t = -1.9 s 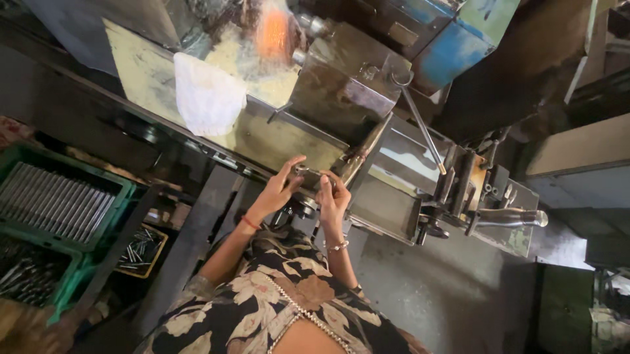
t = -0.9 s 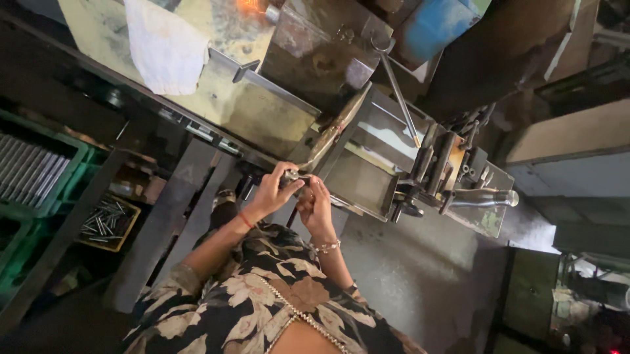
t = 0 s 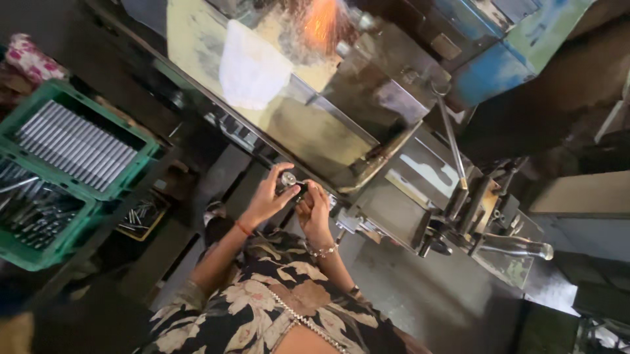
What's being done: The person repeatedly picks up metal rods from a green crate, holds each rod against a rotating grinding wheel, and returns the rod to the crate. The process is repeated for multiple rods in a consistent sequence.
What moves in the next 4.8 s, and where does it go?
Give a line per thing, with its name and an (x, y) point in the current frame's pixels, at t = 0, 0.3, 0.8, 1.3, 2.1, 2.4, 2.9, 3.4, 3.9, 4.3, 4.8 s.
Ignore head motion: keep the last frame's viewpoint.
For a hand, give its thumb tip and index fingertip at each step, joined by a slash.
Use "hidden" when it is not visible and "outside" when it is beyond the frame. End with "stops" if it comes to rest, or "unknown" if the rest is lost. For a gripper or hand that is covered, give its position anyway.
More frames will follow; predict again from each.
steel rod: (286, 180) (246, 149) (170, 133) (94, 142) (20, 120) (15, 118) (15, 118) hidden hidden hidden hidden
steel rod: hidden hidden hidden hidden hidden hidden outside (35, 135) (187, 148) (264, 170) (275, 137)
ring-shaped metal drive clamp: (296, 184) (251, 151) (249, 102) (242, 122) (158, 129) (127, 145) (96, 141) (95, 128) (203, 147) (273, 176) (282, 147)
left hand: (298, 187)/(291, 166) (248, 151)/(246, 139) (168, 127)/(165, 128) (89, 141)/(70, 121) (7, 127)/(13, 115) outside outside/(4, 190) (39, 158)/(39, 145) (189, 155)/(198, 126) (270, 179)/(273, 161) (287, 150)/(283, 144)
right hand: (313, 184)/(308, 185) (269, 155)/(263, 154) (262, 115)/(259, 111) (258, 125)/(256, 126) (171, 137)/(171, 136) (136, 151)/(140, 151) (103, 148)/(108, 147) (105, 138)/(113, 137) (217, 165)/(217, 157) (284, 194)/(286, 187) (304, 166)/(295, 175)

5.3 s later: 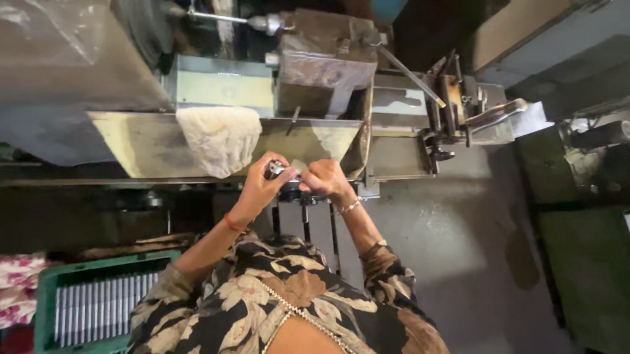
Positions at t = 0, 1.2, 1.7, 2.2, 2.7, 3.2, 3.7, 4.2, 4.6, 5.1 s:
steel rod: (275, 168) (281, 118) (233, 43) (218, 29) (215, 11) (216, 9) (214, 15) (214, 15) hidden hidden
steel rod: (219, 17) (219, 17) (219, 17) (211, 27) (203, 17) (207, 28) (211, 86) (120, 236) (199, 208) (204, 268)
ring-shaped metal drive clamp: (283, 171) (271, 110) (217, 27) (192, 8) (189, 8) (184, 1) (189, 17) (189, 17) hidden hidden
ring-shaped metal drive clamp: (192, 9) (192, 9) (192, 9) (195, 16) (182, 16) (180, 20) (210, 76) (122, 230) (202, 204) (220, 254)
left hand: (293, 171)/(286, 168) (286, 110)/(281, 111) (228, 2)/(213, 1) (221, 2)/(208, 0) outside outside (225, 80)/(221, 82) (136, 221)/(121, 236) (208, 204)/(213, 202) (215, 270)/(206, 286)
right hand: (296, 186)/(308, 178) (293, 135)/(302, 135) (431, 67)/(432, 82) (437, 71)/(437, 85) (436, 74)/(435, 86) (444, 97)/(429, 106) (365, 185)/(358, 185) (351, 167)/(348, 167) (260, 202)/(260, 215) (231, 252)/(226, 259)

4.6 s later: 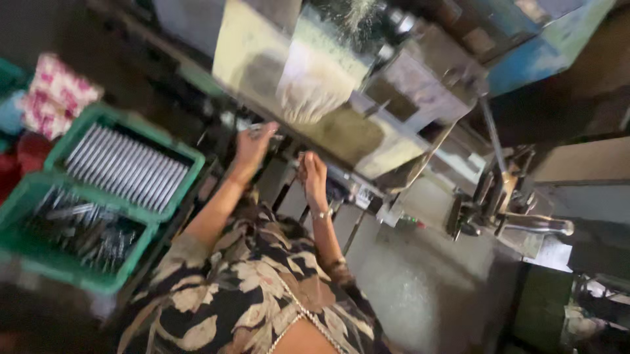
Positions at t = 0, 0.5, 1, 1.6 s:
steel rod: (256, 130) (230, 181) (118, 192) (55, 167)
ring-shaped metal drive clamp: (259, 129) (246, 181) (138, 189) (175, 152)
left hand: (271, 128)/(274, 130) (250, 181)/(231, 191) (123, 177)/(129, 191) (58, 163)/(59, 158)
right hand: (312, 155)/(304, 166) (267, 177)/(257, 181) (148, 186)/(147, 181) (183, 163)/(185, 158)

